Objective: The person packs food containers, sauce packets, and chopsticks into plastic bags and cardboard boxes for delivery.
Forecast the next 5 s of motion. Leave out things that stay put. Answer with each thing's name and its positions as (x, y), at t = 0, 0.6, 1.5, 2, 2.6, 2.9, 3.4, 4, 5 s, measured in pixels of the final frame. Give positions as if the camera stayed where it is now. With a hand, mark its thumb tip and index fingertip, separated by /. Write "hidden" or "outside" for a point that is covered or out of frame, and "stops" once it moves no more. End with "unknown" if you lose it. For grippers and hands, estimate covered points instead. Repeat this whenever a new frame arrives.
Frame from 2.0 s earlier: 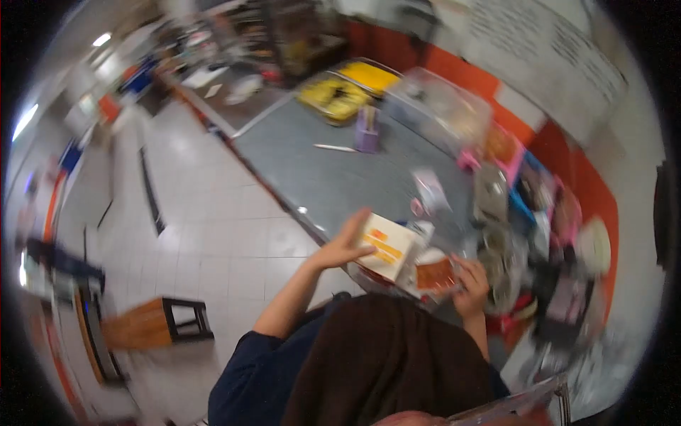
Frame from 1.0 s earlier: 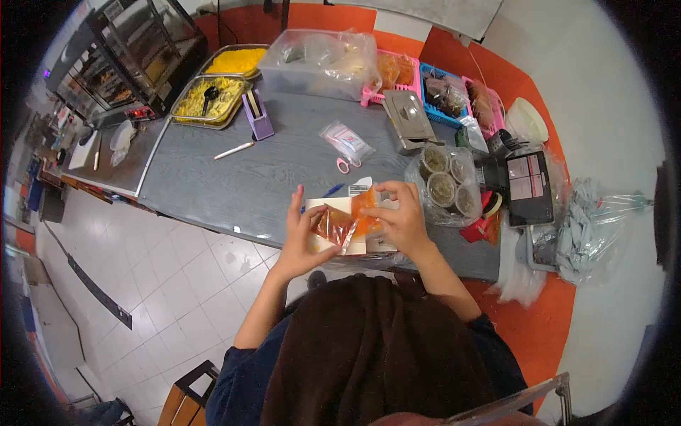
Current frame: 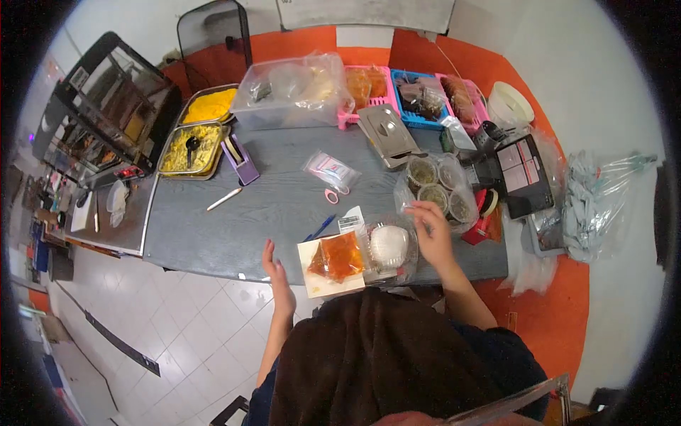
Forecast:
orange sauce packet: (342, 256) (342, 256) (342, 256) (338, 255) (326, 259) (323, 259) (327, 257) (344, 259) hidden
left hand: (290, 263)/(272, 243) (294, 244)/(301, 251) (294, 288)/(300, 295) (344, 294)/(347, 248) (340, 288)/(337, 248) (337, 288)/(335, 250) (337, 290)/(339, 250) (357, 301)/(326, 246) (140, 331)/(130, 334)
right hand: (414, 227)/(404, 217) (409, 226)/(403, 228) (423, 259)/(423, 254) (402, 277)/(394, 241) (410, 276)/(408, 240) (409, 277)/(408, 239) (406, 277)/(404, 240) (403, 278)/(396, 238) (80, 257)/(75, 231)

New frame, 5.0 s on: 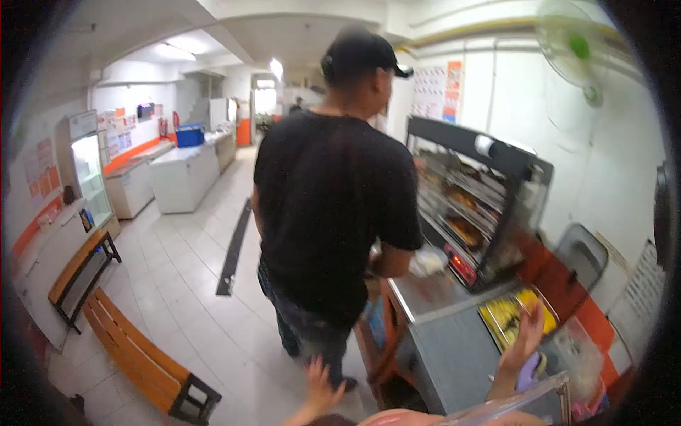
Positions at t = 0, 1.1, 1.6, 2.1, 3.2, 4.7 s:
left hand: (337, 341)/(327, 325) (316, 367)/(317, 354) outside outside unknown
right hand: (515, 316)/(527, 298) (412, 385)/(409, 382) unknown

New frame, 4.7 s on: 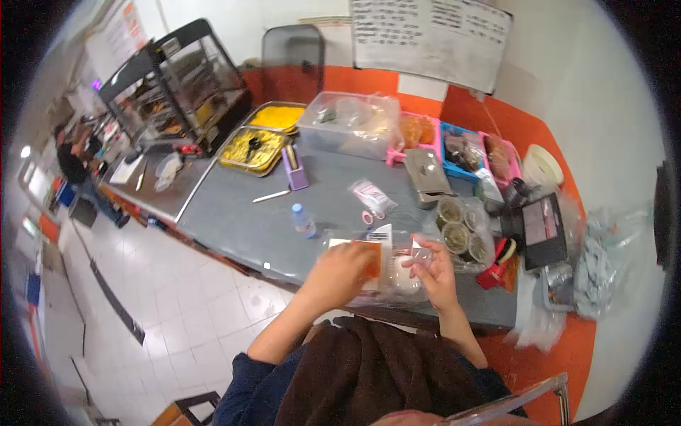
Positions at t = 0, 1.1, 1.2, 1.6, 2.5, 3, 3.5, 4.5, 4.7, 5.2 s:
cream cardboard food box: (356, 264) (364, 269) (365, 273) (364, 242) (370, 247) (392, 260) (380, 255) (378, 243) (381, 240) (384, 234)
orange sauce packet: (369, 261) (377, 266) (380, 273) (374, 250) (380, 249) hidden hidden (409, 246) (410, 250) (404, 246)
dark red sauce packet: hidden (356, 264) (360, 267) (360, 234) (358, 233) hidden hidden (379, 239) (380, 238) hidden
clear container of white rice: (406, 273) (417, 279) (419, 279) (414, 258) (412, 247) hidden hidden (439, 261) (433, 248) (429, 245)
clear plastic carrier bag: (381, 268) (390, 265) (390, 264) (390, 243) (392, 248) (402, 249) (391, 244) (408, 253) (409, 242) (413, 245)
left hand: (368, 280)/(367, 250) (321, 222)/(325, 221) (319, 220)/(324, 218) (332, 208)/(318, 182) (349, 282)/(335, 259) (346, 287)/(349, 274) (346, 275)/(348, 267) (372, 218)/(377, 209) (365, 218)/(370, 213) (409, 268)/(410, 254)
right hand: (414, 269)/(421, 245) (450, 233)/(451, 208) (458, 224)/(460, 200) (441, 203)/(438, 181) (359, 219)/(361, 220) (382, 250)/(377, 254) (359, 239)/(363, 249) (468, 254)/(455, 242) (472, 238)/(465, 235) (473, 243)/(463, 233)

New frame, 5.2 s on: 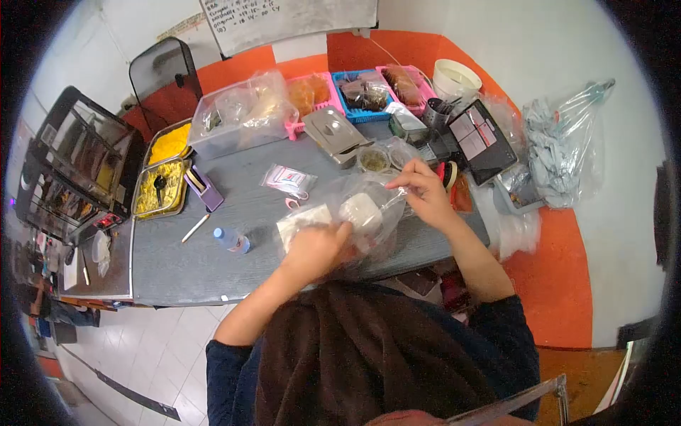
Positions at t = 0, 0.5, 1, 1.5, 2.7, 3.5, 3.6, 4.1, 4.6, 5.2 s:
cream cardboard food box: (304, 229) (321, 236) (321, 236) (321, 236) (288, 253) (304, 248) stops
orange sauce packet: (334, 228) (327, 227) (321, 225) hidden (304, 246) (316, 244) (314, 244) (305, 236) (308, 246) (308, 246)
clear container of white rice: (361, 214) (370, 215) (370, 215) (370, 215) (344, 233) (356, 228) (356, 225) stops
clear plastic carrier bag: (343, 222) (344, 230) (343, 233) (332, 241) (313, 240) (328, 244) (327, 241) (330, 229) (330, 213) (325, 213)
left hand: (349, 248)/(344, 234) (335, 229)/(326, 227) (306, 225)/(296, 216) (319, 255)/(316, 242) (245, 244)/(248, 238) (288, 269)/(278, 242) (280, 267)/(277, 247) (270, 242)/(251, 227) (267, 262)/(237, 241) (269, 259)/(245, 241)
right hand: (408, 193)/(392, 187) (396, 205)/(389, 195) (391, 202)/(389, 196) (384, 202)/(375, 193) (368, 156)/(362, 143) (375, 204)/(368, 188) (376, 195)/(371, 179) (374, 159)/(370, 129) (416, 116)/(417, 112) (419, 98)/(419, 102)

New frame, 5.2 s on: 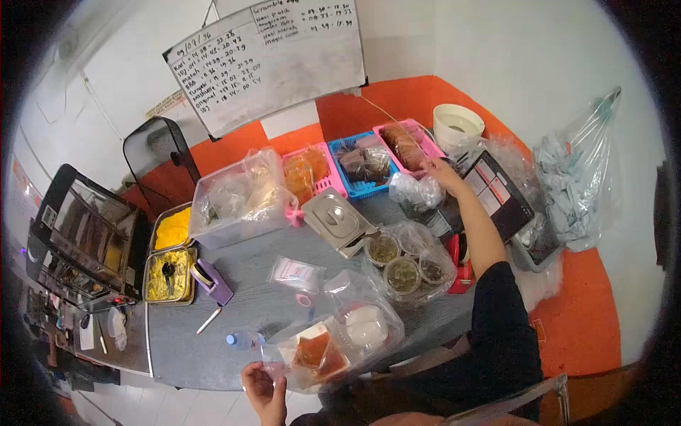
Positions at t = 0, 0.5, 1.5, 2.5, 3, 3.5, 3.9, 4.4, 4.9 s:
clear plastic carrier bag: (335, 332) (336, 338) (335, 364) (347, 345) stops
small water bottle with blue cap: (245, 341) (245, 341) (245, 341) (231, 349) (454, 360) (449, 322) stops
bunch of black straws: hidden hidden hidden hidden hidden hidden hidden (458, 164) (517, 230)
left hand: (283, 380)/(257, 364) (285, 382)/(269, 372) (298, 388)/(295, 383) (249, 346)/(222, 338) (459, 374)/(430, 358) (456, 327)/(449, 309) (453, 328)/(441, 308) (460, 327)/(442, 306) (497, 286)/(494, 267)
right hand: (423, 166)/(424, 170) (432, 159)/(436, 159) (362, 395)/(363, 388) (457, 315)/(458, 307) (436, 318)/(434, 313) (455, 335)/(452, 334) (483, 220)/(484, 213) (464, 155)/(464, 150) (526, 208)/(519, 203)

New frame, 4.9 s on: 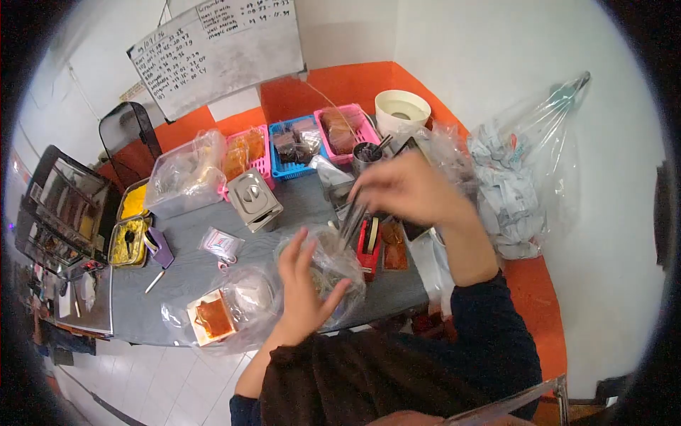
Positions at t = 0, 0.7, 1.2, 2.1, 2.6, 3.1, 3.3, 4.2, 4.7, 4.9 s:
bunch of black straws: (352, 220) (218, 318) (210, 322) (234, 316) (227, 312) (225, 314) (223, 313) (225, 320) stops
left hand: (340, 278)/(323, 255) (229, 325)/(253, 319) (222, 327)/(241, 324) (244, 315)/(255, 323) (234, 316)/(244, 326) (234, 316)/(242, 327) (231, 318)/(240, 328) (232, 325)/(243, 333) (234, 323)/(247, 332) (227, 322)/(248, 322)
right hand: (368, 197)/(362, 191) (367, 158)/(367, 153) (371, 140)/(377, 139) (368, 185)/(378, 175) (372, 190)/(384, 177) (369, 193)/(381, 183) (363, 192)/(375, 180) (365, 190)/(379, 180) (360, 187)/(372, 180) (293, 292)/(288, 276)

